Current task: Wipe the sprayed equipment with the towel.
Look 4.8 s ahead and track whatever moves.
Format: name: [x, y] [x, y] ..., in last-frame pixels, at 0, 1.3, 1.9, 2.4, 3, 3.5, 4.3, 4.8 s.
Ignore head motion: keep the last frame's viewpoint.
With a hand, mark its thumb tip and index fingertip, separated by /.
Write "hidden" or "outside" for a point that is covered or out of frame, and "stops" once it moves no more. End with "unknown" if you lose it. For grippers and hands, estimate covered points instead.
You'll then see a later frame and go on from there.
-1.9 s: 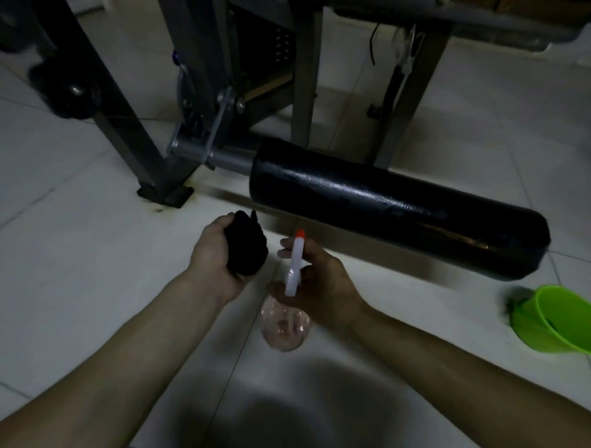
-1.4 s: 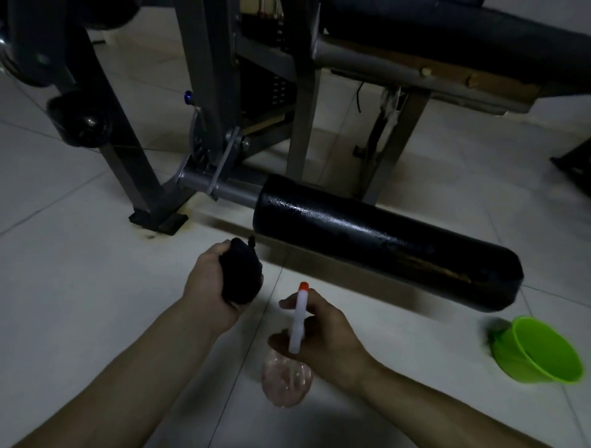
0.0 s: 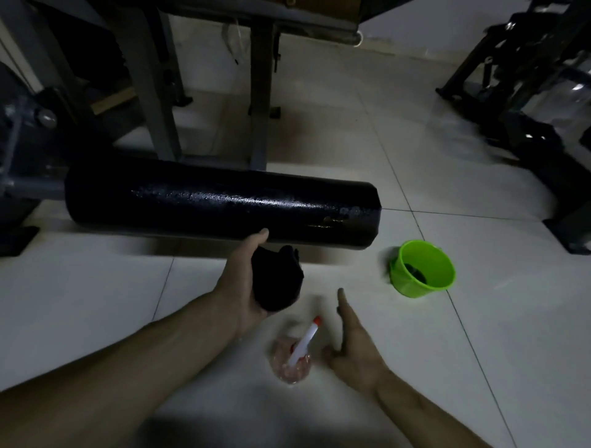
black towel: [276, 277] [248, 196] [84, 189] [96, 187] [155, 178] [171, 203] [313, 206] [307, 202]
black padded roller: [224, 203] [235, 202] [210, 201] [199, 197] [197, 196] [201, 195] [221, 195] [223, 197]
left hand: [270, 232]/[293, 256] [143, 225]/[85, 186] [116, 219]/[76, 193] [120, 217]/[67, 189] [123, 222]/[71, 188] [141, 224]/[90, 169] [221, 249]/[200, 179] [253, 236]/[248, 174]
right hand: [324, 347]/[336, 289] [249, 209]/[231, 180] [92, 208]/[59, 181] [100, 195]/[80, 185] [157, 195]/[128, 157] [173, 217]/[156, 200] [322, 218]/[301, 190] [305, 217]/[296, 188]

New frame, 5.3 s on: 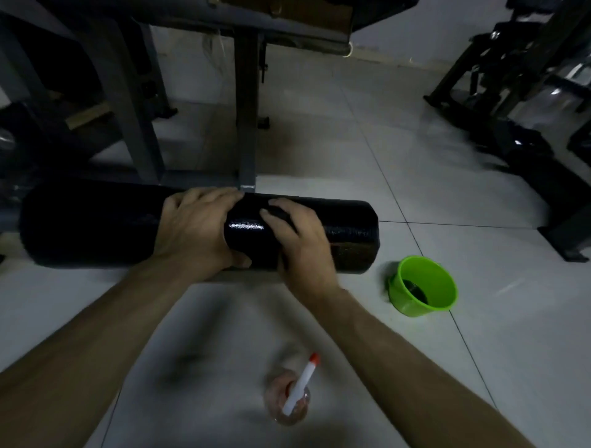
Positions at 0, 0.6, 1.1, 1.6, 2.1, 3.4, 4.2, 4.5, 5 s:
black towel: [281, 229] [349, 231] [272, 234] [72, 227] [91, 224] [15, 224] [190, 235] [273, 235] [340, 238]
black padded roller: [201, 229] [205, 229] [211, 231] [219, 230] [209, 232] [191, 232] [204, 230] [210, 228] [217, 228]
left hand: [254, 264]/[244, 187] [196, 274]/[178, 200] [139, 271]/[107, 202] [89, 254]/[31, 205] [69, 257]/[33, 229] [47, 246]/[40, 224] [142, 258]/[116, 186] [189, 262]/[176, 194] [197, 268]/[174, 195]
right hand: [280, 242]/[270, 213] [346, 260]/[340, 210] [289, 247]/[259, 220] [68, 254]/[66, 224] [109, 237]/[69, 218] [28, 235]/outside [195, 251]/[171, 230] [283, 262]/[257, 222] [347, 261]/[328, 220]

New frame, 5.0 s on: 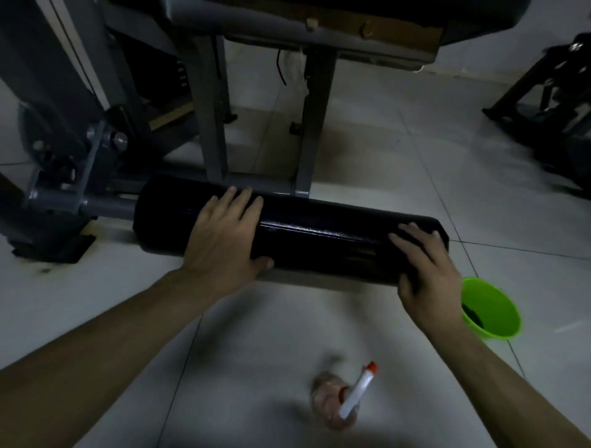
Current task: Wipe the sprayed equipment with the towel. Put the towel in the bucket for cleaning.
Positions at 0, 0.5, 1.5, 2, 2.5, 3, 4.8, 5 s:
black towel: [409, 251] [415, 260] [439, 272] [470, 267] [456, 268] [433, 271] [528, 276] [519, 279]
black padded roller: [292, 231] [283, 232] [285, 232] [295, 234] [344, 238] [340, 240] [448, 249] [448, 249]
left hand: [272, 266]/[257, 198] [335, 285]/[328, 208] [363, 282]/[383, 228] [380, 286]/[384, 227] [427, 283]/[432, 217] [427, 286]/[426, 216] [531, 262]/[529, 263] [525, 260]/[519, 263]
right hand: [413, 275]/[398, 233] [421, 281]/[404, 246] [439, 300]/[436, 257] [465, 285]/[474, 251] [453, 269]/[458, 250] [435, 264]/[422, 256] [548, 264]/[515, 274] [535, 276]/[514, 279]

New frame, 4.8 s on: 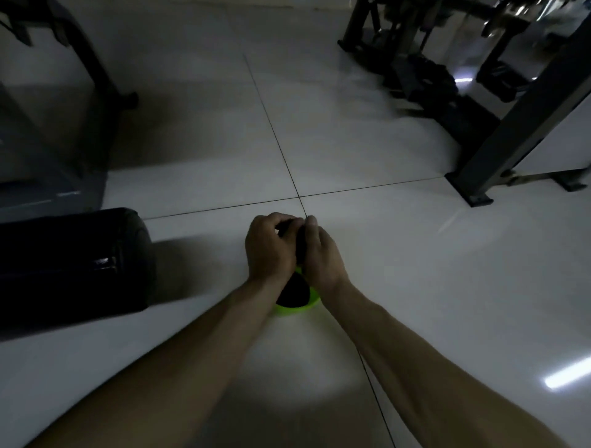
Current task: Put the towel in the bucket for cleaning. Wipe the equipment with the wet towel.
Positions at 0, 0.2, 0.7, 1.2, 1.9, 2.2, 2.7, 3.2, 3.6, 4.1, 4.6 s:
black towel: [297, 238] [298, 241] [295, 247] [292, 253] [298, 248] [292, 252] [49, 264] outside outside outside outside
black padded roller: [65, 270] [65, 270] [65, 270] [65, 270] [65, 270] [65, 270] outside outside outside outside outside
right hand: [309, 220]/[292, 237] [306, 236]/[302, 240] unknown

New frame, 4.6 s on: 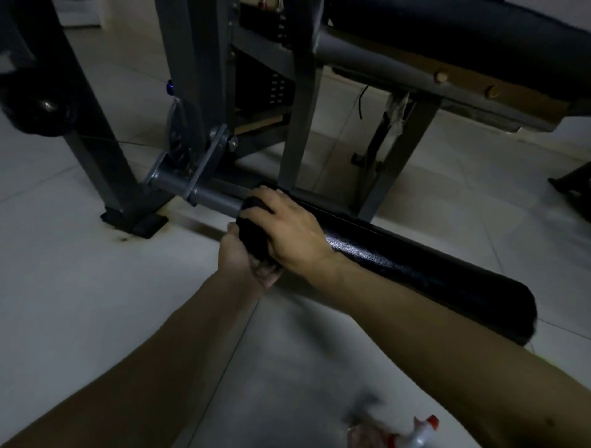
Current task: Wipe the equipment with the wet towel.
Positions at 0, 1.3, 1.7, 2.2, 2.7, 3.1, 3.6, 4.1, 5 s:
black towel: [259, 217] [257, 215] [362, 247] [540, 338] [305, 229] [295, 230] [514, 325] [344, 250] [480, 312]
black padded roller: [386, 264] [384, 263] [379, 257] [364, 260] [381, 259] [384, 259] [369, 262] [377, 258] [372, 258]
left hand: [243, 215]/[269, 226] [249, 217]/[275, 224] [287, 231]/[291, 254] [316, 223]/[316, 243] [241, 228]/[269, 234] [248, 231]/[271, 239] [322, 229]/[317, 249] [264, 244]/[300, 256] [324, 223]/[300, 249]
right hand: [268, 230]/[250, 215] [259, 229]/[246, 210] [374, 257]/[349, 243] [545, 352]/[518, 328] [303, 243]/[292, 227] [296, 244]/[284, 233] [541, 341]/[497, 322] [349, 269]/[333, 252] [505, 325]/[462, 306]

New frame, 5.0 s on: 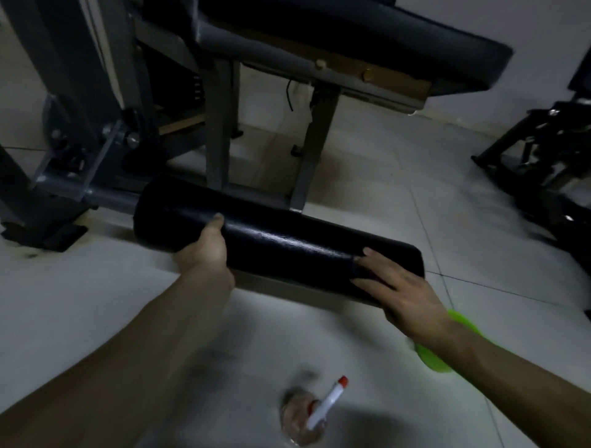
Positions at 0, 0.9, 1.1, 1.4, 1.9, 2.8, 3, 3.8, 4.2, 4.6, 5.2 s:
black towel: [374, 275] [140, 202] [176, 213] [302, 252] [377, 271] [254, 237] [342, 263] [222, 227] [156, 200] [327, 257] [340, 259]
black padded roller: [279, 240] [290, 246] [289, 243] [287, 241] [273, 245] [290, 244] [284, 241] [288, 239] [290, 241] [280, 239] [277, 240]
left hand: [223, 211]/[209, 240] [152, 231]/[185, 228] [159, 223]/[188, 231] [190, 229]/[199, 240] [223, 219]/[224, 239] [163, 222]/[193, 240] [186, 227]/[203, 243] [169, 237]/[212, 251] [166, 240]/[202, 263] [213, 223]/[244, 240] [187, 219]/[225, 233]
right hand: [394, 283]/[359, 273] [153, 225]/[130, 207] [189, 229]/[164, 215] [311, 259]/[294, 254] [402, 293]/[364, 260] [260, 246]/[244, 242] [359, 273]/[334, 269] [214, 236]/[210, 229] [167, 216]/[154, 207] [339, 263]/[322, 261] [341, 264]/[327, 261]

